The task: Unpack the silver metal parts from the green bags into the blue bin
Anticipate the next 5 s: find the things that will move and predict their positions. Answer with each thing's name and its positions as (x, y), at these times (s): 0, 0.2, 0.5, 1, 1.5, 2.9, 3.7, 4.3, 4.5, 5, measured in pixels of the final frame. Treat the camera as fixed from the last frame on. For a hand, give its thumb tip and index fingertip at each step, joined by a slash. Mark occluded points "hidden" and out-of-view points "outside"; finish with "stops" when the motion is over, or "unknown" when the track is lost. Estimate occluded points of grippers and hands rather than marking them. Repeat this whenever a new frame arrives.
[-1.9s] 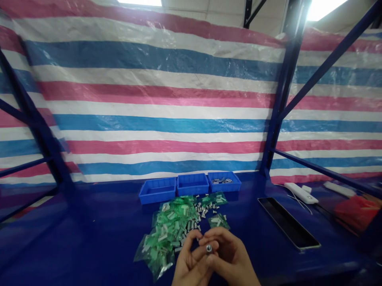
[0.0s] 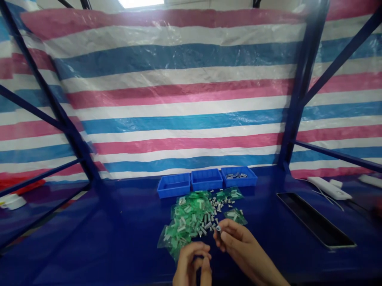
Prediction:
silver metal part: (218, 228) (222, 234) (228, 238) (226, 247) (228, 240) hidden hidden hidden hidden hidden
silver metal part: hidden hidden hidden hidden hidden hidden (214, 188) (214, 203) (211, 199) (213, 201)
right hand: (218, 234)/(217, 232) (229, 239)/(222, 236) (228, 243)/(223, 234) (227, 238)/(227, 252) (232, 243)/(229, 237) (210, 226)/(208, 224) (215, 191)/(216, 188) (214, 207)/(214, 203) (218, 197)/(214, 197) (214, 205)/(215, 201)

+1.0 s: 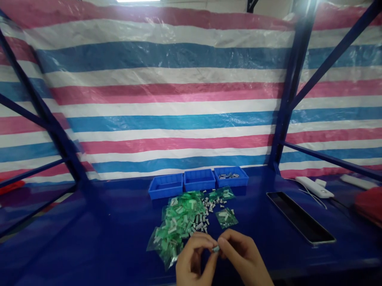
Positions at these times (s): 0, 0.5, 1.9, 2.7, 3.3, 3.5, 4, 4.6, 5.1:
silver metal part: (215, 249) (217, 241) hidden hidden hidden hidden hidden hidden hidden
silver metal part: hidden hidden hidden (206, 189) (205, 204) (202, 200) (205, 203) (208, 197) hidden
left hand: (219, 251)/(212, 249) (211, 242)/(210, 232) unknown
right hand: (217, 240)/(217, 253) (222, 244)/(218, 239) (201, 227)/(199, 225) (206, 192)/(208, 189) (205, 209)/(205, 204) (209, 198)/(205, 198) (206, 206)/(206, 202) (213, 198)/(208, 194) (230, 167)/(229, 159)

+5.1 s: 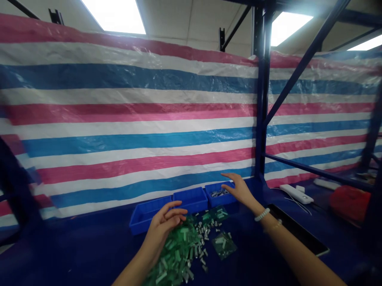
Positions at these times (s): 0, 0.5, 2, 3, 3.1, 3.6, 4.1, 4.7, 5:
left hand: (182, 215)/(181, 203) (182, 217)/(182, 211) (192, 223)/(192, 232) (191, 232)/(194, 234) (188, 234)/(196, 236) (193, 229)/(194, 230) (196, 235)/(201, 232) (182, 219)/(183, 215) (176, 215)/(177, 211)
right hand: (222, 183)/(220, 175) (196, 259)/(193, 253) (196, 232)/(199, 232) (200, 224)/(197, 229) (198, 224)/(199, 239) (197, 234)/(201, 229) (197, 237)/(197, 230) (215, 184)/(215, 182) (208, 206)/(206, 204)

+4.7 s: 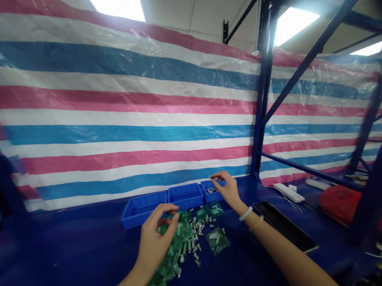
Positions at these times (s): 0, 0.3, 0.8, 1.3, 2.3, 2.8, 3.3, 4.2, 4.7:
silver metal part: hidden hidden hidden hidden (200, 204) (216, 179) (206, 193) (194, 230) (190, 231)
left hand: (177, 215)/(178, 211) (171, 210)/(172, 206) (168, 213)/(172, 210) (169, 216)/(174, 214) (197, 282)/(196, 268) (201, 261)/(207, 262) (194, 205)/(193, 197) (192, 234)/(189, 227) (193, 236)/(189, 226)
right hand: (211, 180)/(212, 179) (203, 202)/(202, 201) outside/(178, 284) (175, 282)/(178, 282) (200, 208)/(204, 206) (216, 182)/(219, 182) (207, 197)/(210, 194) (200, 212)/(199, 230) (194, 229)/(195, 237)

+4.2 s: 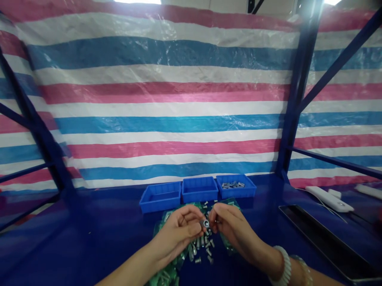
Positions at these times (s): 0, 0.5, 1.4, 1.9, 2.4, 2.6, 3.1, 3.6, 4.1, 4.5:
pile of green plastic bags: (171, 250) (171, 250) (171, 250) (167, 254) (163, 256) (162, 256) (159, 262) (158, 257) (163, 252) (161, 253)
small green plastic bag: hidden hidden hidden hidden (198, 208) (199, 209) (208, 195) (165, 219) (167, 223) hidden
left hand: (204, 228)/(201, 220) (205, 230)/(201, 219) (194, 215)/(196, 205) (181, 258)/(192, 218) (171, 231)/(182, 222) (171, 234)/(179, 226) (175, 263)/(185, 215) (155, 223)/(156, 205) (141, 223)/(146, 222) (158, 219)/(164, 212)
right hand: (214, 206)/(212, 224) (207, 224)/(207, 231) (229, 175)/(226, 168) (197, 233)/(190, 221) (204, 213)/(199, 211) (205, 212)/(201, 209) (205, 197)/(202, 194) (164, 222)/(161, 213) (186, 220)/(187, 221) (188, 223)/(190, 223)

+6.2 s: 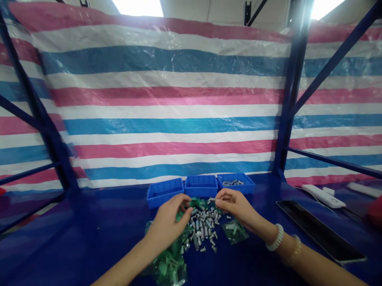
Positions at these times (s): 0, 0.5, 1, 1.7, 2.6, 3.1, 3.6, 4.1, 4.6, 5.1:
silver metal part: (213, 199) (211, 217) (209, 218) (212, 207) hidden hidden hidden hidden hidden hidden
left hand: (191, 207)/(191, 203) (209, 208)/(207, 218) (209, 221)/(208, 218) (206, 212)/(207, 211) (181, 188)/(187, 181) (176, 192)/(184, 185) (188, 208)/(192, 211) (191, 213)/(190, 214) (187, 215)/(189, 214) (187, 213)/(193, 214)
right hand: (214, 201)/(217, 201) (210, 223)/(214, 217) (212, 207)/(212, 232) (216, 206)/(213, 202) (218, 187)/(213, 181) (223, 188)/(216, 188) (210, 208)/(199, 211) (201, 215)/(196, 210) (205, 208)/(198, 208) (210, 199)/(206, 202)

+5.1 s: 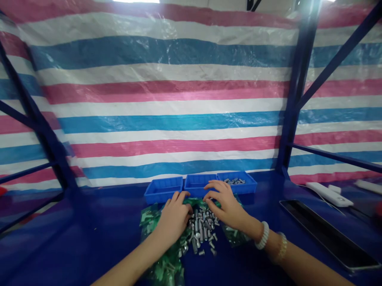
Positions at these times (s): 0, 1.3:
left hand: (186, 214)/(191, 216) (202, 210)/(201, 207)
right hand: (209, 200)/(205, 203) (202, 214)/(204, 208)

